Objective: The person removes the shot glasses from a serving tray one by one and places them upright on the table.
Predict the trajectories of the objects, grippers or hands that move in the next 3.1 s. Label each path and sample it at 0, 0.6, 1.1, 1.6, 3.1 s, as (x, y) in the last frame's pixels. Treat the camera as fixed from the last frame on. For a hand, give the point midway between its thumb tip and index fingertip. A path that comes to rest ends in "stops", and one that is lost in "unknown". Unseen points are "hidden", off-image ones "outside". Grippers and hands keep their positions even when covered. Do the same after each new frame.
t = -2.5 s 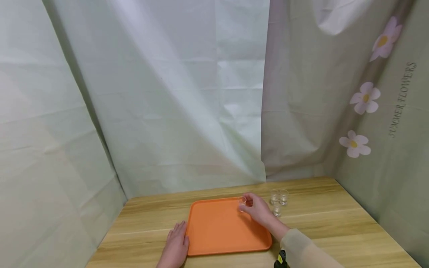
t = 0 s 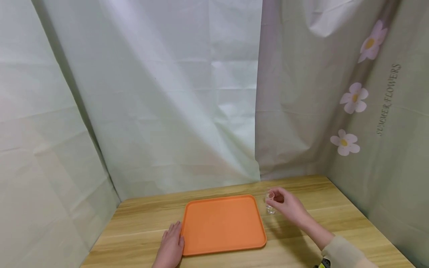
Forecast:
clear shot glass: (270, 200) (280, 199) (286, 202) (284, 207) (282, 207)
right hand: (261, 199) (271, 198) (278, 200) (276, 204) (274, 201)

